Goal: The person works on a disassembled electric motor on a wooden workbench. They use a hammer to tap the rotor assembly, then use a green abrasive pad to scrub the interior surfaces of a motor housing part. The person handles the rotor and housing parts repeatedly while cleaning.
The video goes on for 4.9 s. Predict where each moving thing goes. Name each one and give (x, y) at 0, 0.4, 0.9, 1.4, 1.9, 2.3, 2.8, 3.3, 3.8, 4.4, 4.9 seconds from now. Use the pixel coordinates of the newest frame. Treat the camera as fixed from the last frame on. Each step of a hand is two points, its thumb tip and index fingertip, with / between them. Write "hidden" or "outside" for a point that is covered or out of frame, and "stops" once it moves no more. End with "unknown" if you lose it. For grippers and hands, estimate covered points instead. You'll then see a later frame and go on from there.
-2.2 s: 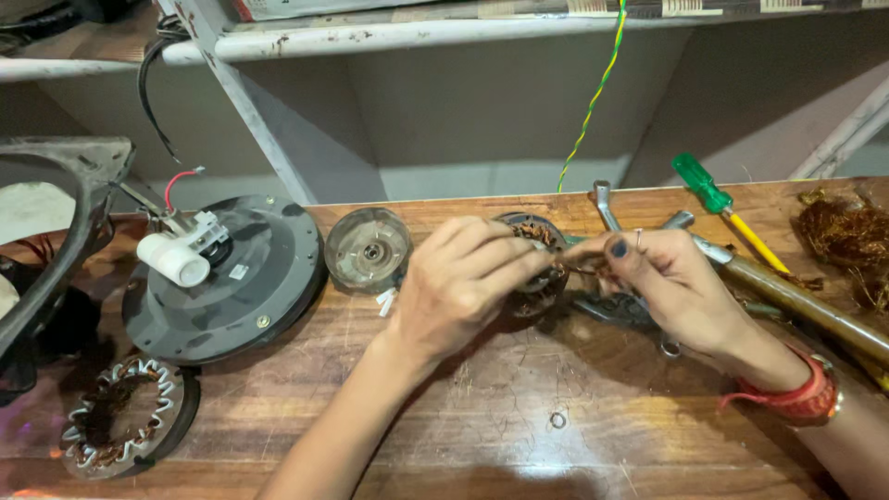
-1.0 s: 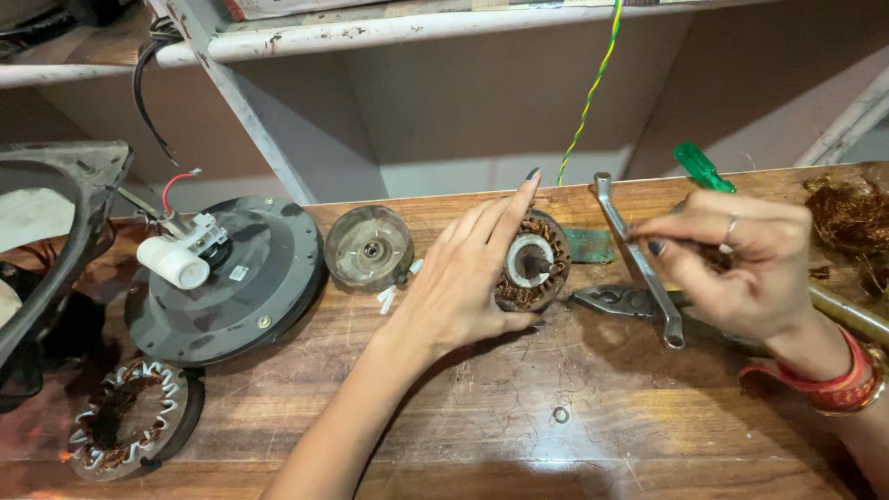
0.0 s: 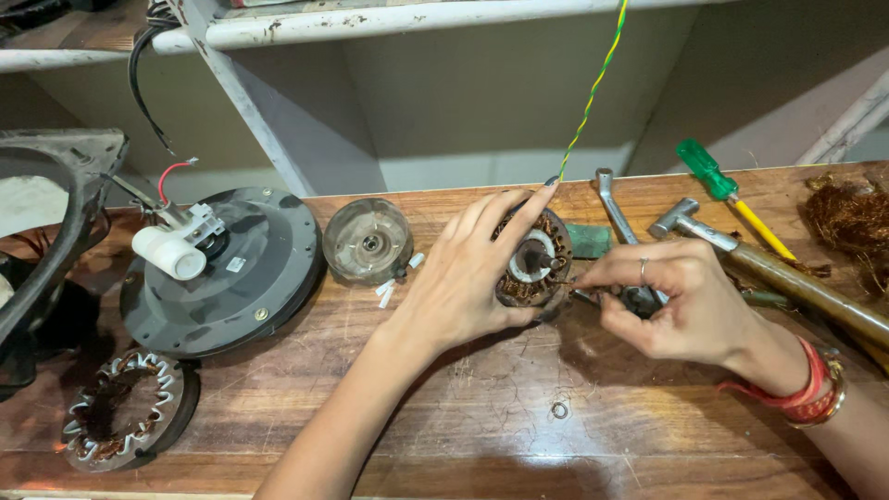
left hand: (541, 318)/(548, 183) (539, 319)/(548, 182) (538, 318)/(547, 181) (533, 313)/(548, 181) (533, 315)/(547, 178) (537, 314)/(551, 179) (533, 318)/(545, 176) (532, 318)/(543, 176) (555, 305)/(593, 265) (548, 294)/(574, 271) (569, 320)/(577, 211)
right hand: (610, 307)/(587, 286) (599, 309)/(581, 286) (575, 297)/(566, 276) (574, 307)/(558, 283) (560, 303)/(554, 286) (575, 310)/(563, 291) (590, 290)/(569, 283) (583, 286)/(566, 275) (585, 298)/(564, 289) (585, 298)/(565, 290) (593, 285)/(575, 274)

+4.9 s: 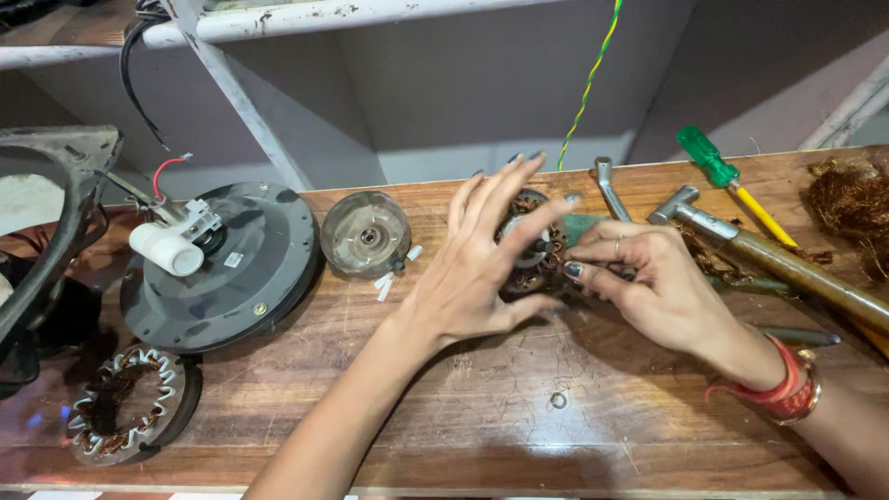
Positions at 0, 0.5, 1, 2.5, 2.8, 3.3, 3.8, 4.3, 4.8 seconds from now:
copper-wound motor rotor assembly: (528, 247) (527, 246) (528, 243) (525, 243) (527, 242) (525, 239) (520, 242) (509, 233) (512, 238)
hammer with wooden handle: (754, 249) (754, 249) (754, 249) (754, 249) (754, 249) (754, 249) (704, 221) (714, 116) (607, 212)
left hand: (561, 309)/(565, 200) (544, 295)/(543, 177) (548, 295)/(540, 176) (545, 282)/(532, 184) (562, 285)/(523, 178) (549, 278)/(526, 187) (542, 309)/(528, 185) (522, 286)/(498, 171) (541, 290)/(509, 182)
right hand: (585, 275)/(568, 264) (578, 267)/(573, 251) (571, 270)/(566, 258) (579, 267)/(559, 201) (571, 268)/(548, 217) (623, 220)/(620, 187) (712, 229)/(740, 219) (709, 139)/(728, 111) (616, 230)/(610, 189)

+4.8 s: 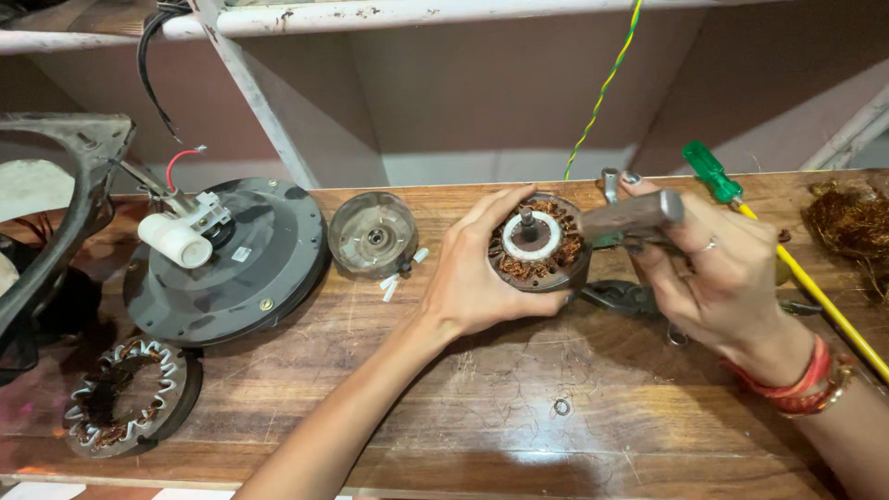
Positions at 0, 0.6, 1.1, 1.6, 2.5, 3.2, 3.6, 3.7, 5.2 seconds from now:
hammer with wooden handle: (646, 222) (655, 212) (624, 231) (668, 216) (627, 229) (633, 224) (605, 232) (606, 231) (642, 220)
right hand: (643, 240)/(640, 200) (647, 259)/(648, 248) (649, 250)/(633, 213) (657, 231)/(664, 190) (641, 261)/(633, 219) (635, 248)/(629, 200) (618, 266)/(622, 244) (619, 268)/(621, 244) (643, 245)/(641, 204)

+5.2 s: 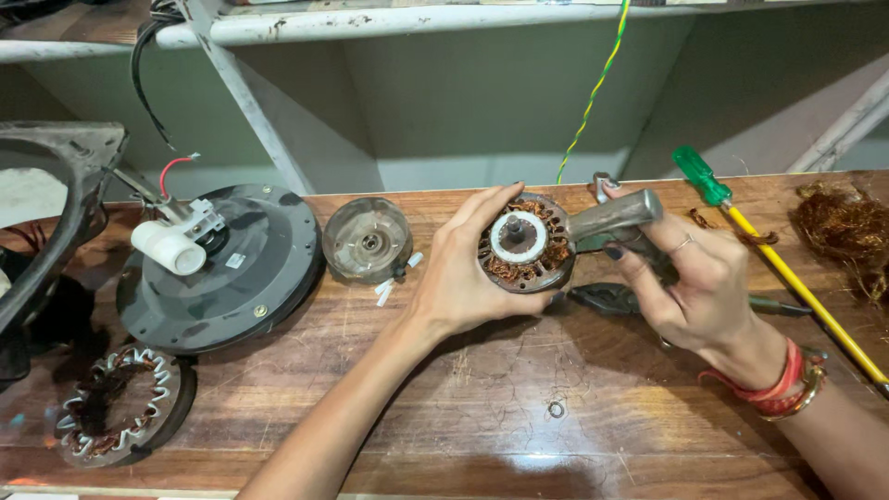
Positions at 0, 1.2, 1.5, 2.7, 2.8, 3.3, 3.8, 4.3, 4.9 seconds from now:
hammer with wooden handle: (624, 225) (590, 230) (618, 220) (595, 215) (598, 221) (610, 231) (573, 249) (595, 234) (618, 225)
left hand: (548, 295)/(520, 186) (542, 288)/(504, 184) (541, 285)/(503, 184) (563, 292)/(507, 167) (559, 290)/(497, 161) (551, 293)/(508, 168) stops
right hand: (629, 249)/(626, 209) (608, 262)/(605, 237) (621, 248)/(614, 232) (610, 238)/(603, 201) (614, 244)/(607, 212) (614, 245)/(612, 217) (592, 270)/(592, 256) (608, 255)/(600, 248) (626, 240)/(617, 214)

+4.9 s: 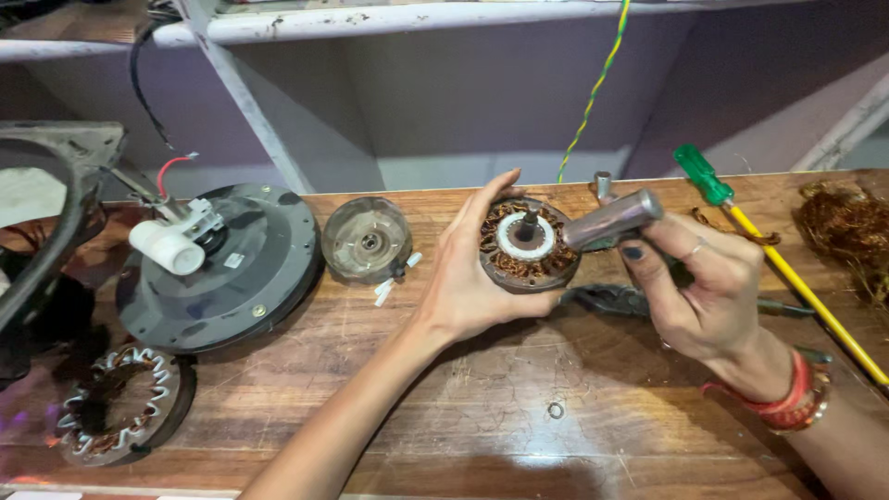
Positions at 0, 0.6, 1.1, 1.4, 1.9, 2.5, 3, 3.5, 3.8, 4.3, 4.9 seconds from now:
copper-wound motor rotor assembly: (528, 243) (528, 242) (523, 242) (524, 240) (518, 238) (519, 241) (518, 244) (523, 247) (518, 240) (509, 244) (511, 246)
hammer with wooden handle: (620, 224) (627, 220) (594, 223) (596, 222) (584, 232) (597, 219) (616, 208) (592, 217) (593, 214) (638, 203) (609, 211)
left hand: (557, 294)/(515, 169) (553, 291)/(518, 168) (543, 302)/(508, 157) (549, 302)/(490, 158) (540, 294)/(505, 174) (534, 299)/(512, 183) (533, 303)/(514, 182) (526, 306)/(517, 185) (511, 295)/(516, 187) (510, 300)/(513, 200) (512, 304)/(517, 202)
right hand: (628, 239)/(619, 213) (636, 229)/(629, 205) (618, 251)/(609, 231) (614, 253)/(609, 232) (602, 259)/(601, 243) (623, 246)/(609, 233) (634, 234)/(617, 215) (609, 246)/(606, 222) (612, 245)/(606, 219) (640, 215)/(639, 202) (627, 237)/(620, 221)

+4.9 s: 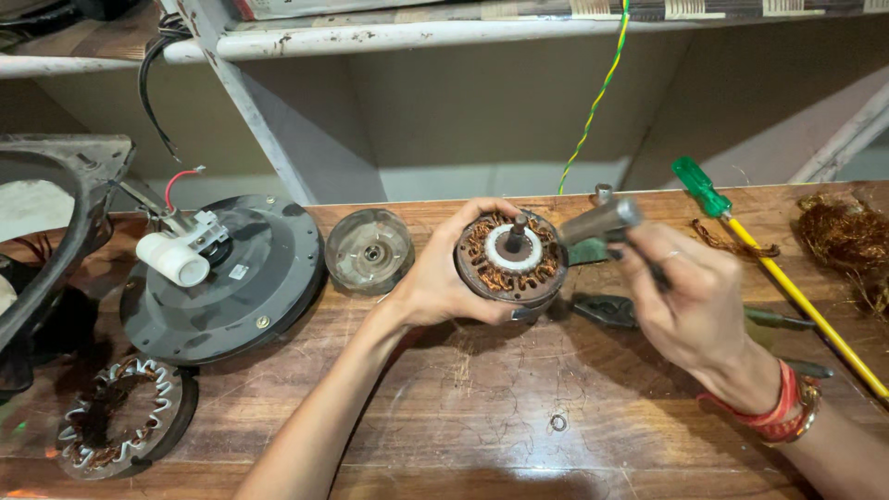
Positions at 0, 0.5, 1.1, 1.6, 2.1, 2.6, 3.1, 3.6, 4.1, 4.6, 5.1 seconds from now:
copper-wound motor rotor assembly: (511, 257) (513, 260) (505, 255) (511, 252) (510, 257) (508, 258) (511, 277) (479, 247) stops
hammer with wooden handle: (607, 224) (576, 231) (569, 258) (600, 239) (590, 231) (605, 219) (702, 232) (723, 273) stops
green abrasive pad: (588, 251) (588, 251) (588, 251) (588, 251) (588, 251) (588, 251) (588, 251) (561, 256) (659, 196) (680, 194) (609, 270)
round metal motor housing cover: (369, 251) (369, 251) (369, 251) (369, 251) (369, 251) (369, 251) (369, 251) (369, 251) (369, 251) (381, 244) (509, 296)
left hand: (513, 314)/(518, 214) (511, 317)/(522, 220) (490, 310)/(509, 202) (517, 309)/(513, 205) (503, 316)/(518, 196) (503, 320)/(519, 196) (491, 349)/(535, 217) (466, 303)/(484, 185) (402, 200)/(373, 128) (349, 221)/(358, 196) (483, 244)/(496, 226)
right hand: (626, 249)/(618, 232) (601, 259)/(596, 232) (586, 285)/(581, 263) (607, 263)/(596, 234) (619, 250)/(600, 239) (627, 235)/(613, 210) (698, 257)/(731, 247) (596, 271)/(570, 237) (668, 206)/(677, 194) (683, 203)/(683, 188) (636, 271)/(621, 262)

